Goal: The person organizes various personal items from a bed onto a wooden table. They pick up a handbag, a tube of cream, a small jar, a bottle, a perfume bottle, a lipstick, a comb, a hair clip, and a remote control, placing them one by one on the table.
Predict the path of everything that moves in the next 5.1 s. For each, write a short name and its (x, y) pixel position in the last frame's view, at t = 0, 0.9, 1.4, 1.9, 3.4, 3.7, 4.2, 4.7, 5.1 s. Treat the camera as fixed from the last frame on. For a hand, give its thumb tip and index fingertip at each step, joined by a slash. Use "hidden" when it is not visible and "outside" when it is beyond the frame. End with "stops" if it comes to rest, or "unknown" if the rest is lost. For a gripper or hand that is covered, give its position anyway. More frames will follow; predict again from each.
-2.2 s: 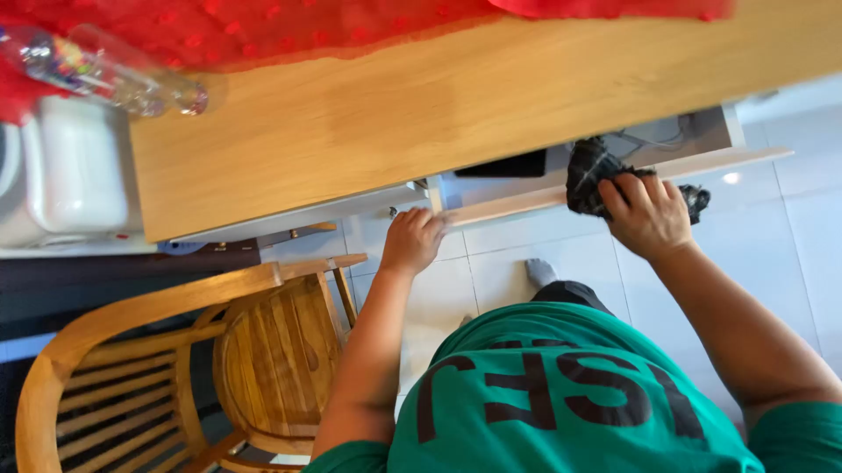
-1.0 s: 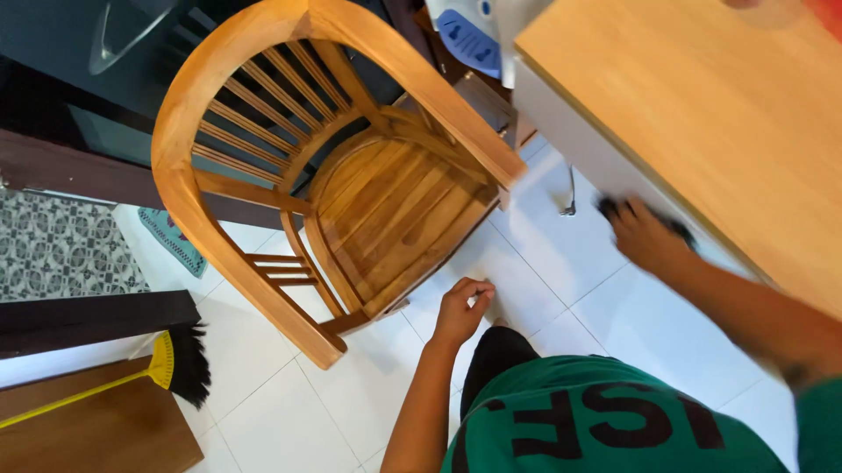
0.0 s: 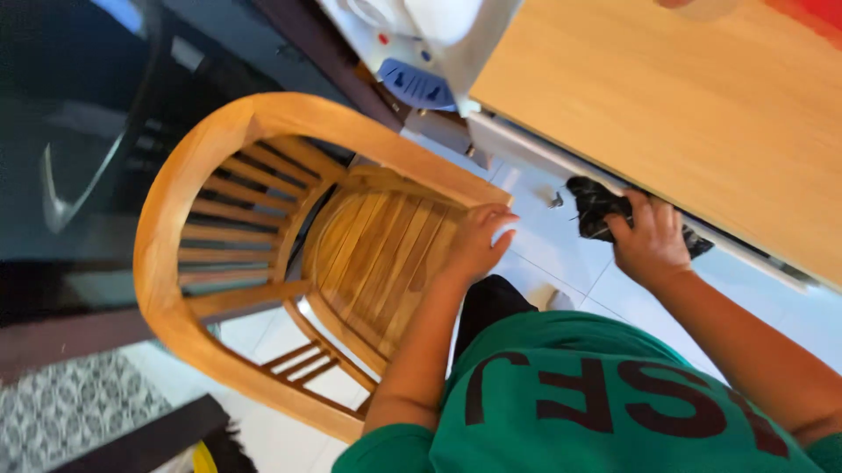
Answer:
dark plaid cloth: (616, 214) (618, 231) (621, 259) (568, 217) (723, 359) (771, 363) outside outside outside
white drawer with green bag: (631, 200) (629, 226) (629, 253) (641, 265) (634, 241) (623, 223) (634, 236) hidden hidden
left hand: (511, 235)/(514, 221) (474, 224)/(465, 192) (466, 235)/(467, 200) (497, 237)/(504, 215) (563, 225)/(608, 191) (561, 188)/(589, 168) (670, 272)/(718, 261) outside outside
right hand: (620, 225)/(613, 214) (623, 266)/(621, 244) (633, 290)/(639, 262) (538, 221)/(550, 207) (683, 357)/(691, 331) (719, 354)/(727, 339) outside outside outside

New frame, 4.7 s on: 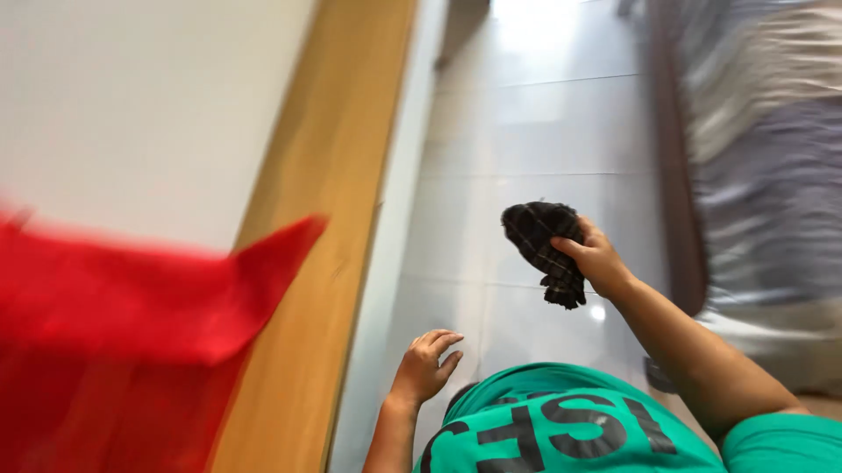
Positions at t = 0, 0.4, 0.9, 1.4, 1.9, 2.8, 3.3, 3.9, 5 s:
dark plaid cloth: (546, 247) (691, 206) (800, 136) outside stops
brown handbag with tan strap: hidden hidden outside outside outside outside outside (414, 106) (247, 218)
left hand: (460, 354)/(460, 339) (553, 245)/(560, 234) (612, 124)/(620, 115) (706, 43)/(720, 32) (696, 31)/(705, 12) outside outside (403, 147)/(373, 147) (282, 260)/(216, 315)
right hand: (555, 240)/(555, 220) (704, 208)/(706, 200) (807, 139)/(818, 136) outside outside outside outside (350, 67)/(340, 69) (229, 184)/(205, 176)

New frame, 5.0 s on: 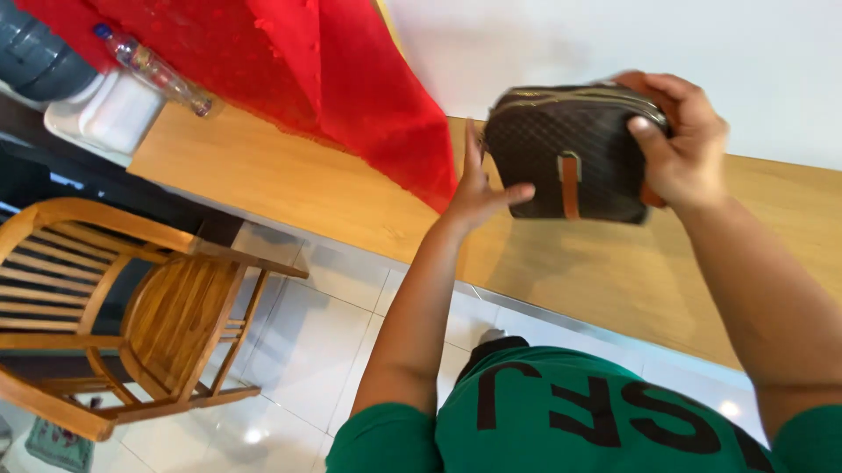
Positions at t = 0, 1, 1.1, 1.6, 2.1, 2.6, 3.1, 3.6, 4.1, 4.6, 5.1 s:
brown handbag with tan strap: (572, 155) (506, 118) (505, 118) (506, 105) (504, 120) stops
left hand: (528, 193)/(465, 128) (471, 130)/(434, 89) (474, 144)/(423, 93) (501, 171)/(477, 104) (542, 206)/(546, 169) (664, 438)/(758, 438) outside outside outside outside outside
right hand: (637, 120)/(651, 83) (609, 156)/(595, 139) (607, 137)/(600, 119) (542, 151)/(596, 84) (577, 189)/(628, 129) (710, 411)/(774, 406) outside outside outside outside outside

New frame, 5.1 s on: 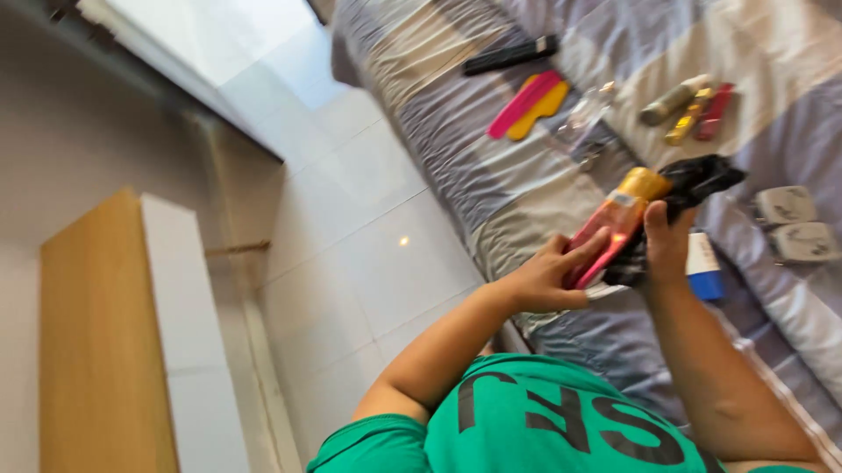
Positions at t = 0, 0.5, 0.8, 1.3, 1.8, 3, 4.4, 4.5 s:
dark plaid cloth: (678, 197) (580, 238) (504, 260) (513, 269) (516, 235) outside (188, 405) (221, 371)
pink cream tube with gold cap: (610, 230) (560, 270) (552, 239) (550, 239) (485, 287) outside outside outside
left hand: (578, 299)/(599, 234) (535, 235)/(541, 217) (472, 230)/(495, 223) (481, 272)/(511, 247) (490, 321)/(490, 261) outside (166, 439)/(125, 439) (194, 411)/(162, 399)
right hand: (638, 209)/(664, 182) (572, 257)/(579, 221) (523, 273)/(510, 232) (530, 279)/(526, 242) (516, 239)/(502, 214) (224, 434)/(196, 437) (244, 362)/(228, 358) (274, 335)/(259, 330)

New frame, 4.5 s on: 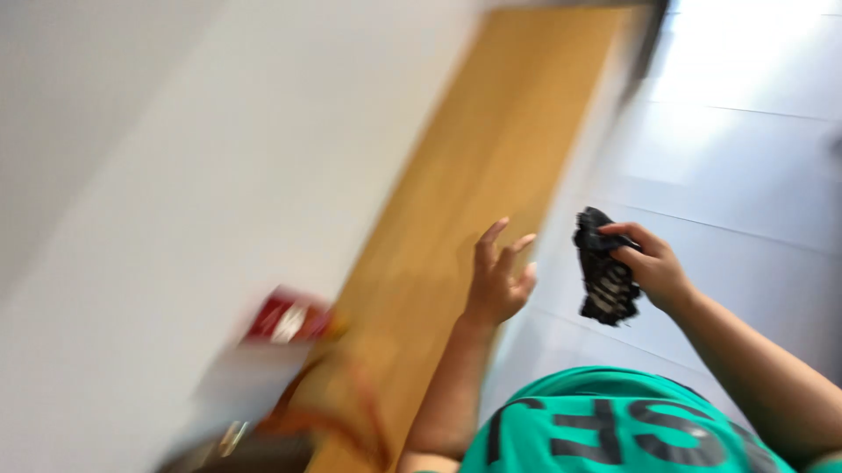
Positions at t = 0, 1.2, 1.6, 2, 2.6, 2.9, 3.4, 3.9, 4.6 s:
dark plaid cloth: (605, 267) outside outside outside outside outside outside (772, 401) (620, 298)
small gray square jar: outside outside outside hidden outside outside outside outside (475, 331)
left hand: (533, 266)/(529, 237) outside outside outside outside outside outside (768, 419)/(795, 357) (494, 320)/(475, 280)
right hand: (615, 253)/(602, 234) outside outside outside outside outside outside (788, 348)/(727, 342) (589, 292)/(587, 286)

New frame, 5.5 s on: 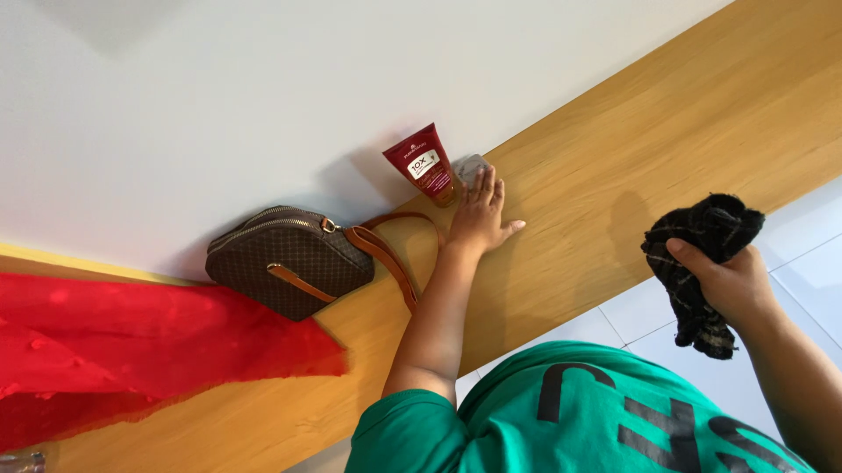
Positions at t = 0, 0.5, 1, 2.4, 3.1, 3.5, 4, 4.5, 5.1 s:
dark plaid cloth: (700, 263) (778, 349) outside outside outside outside outside outside outside
left hand: (526, 221)/(500, 173) (622, 267)/(618, 214) outside outside outside outside outside outside (838, 414)/(815, 395)
right hand: (675, 245)/(678, 243) (771, 316)/(763, 322) outside outside outside outside outside outside outside

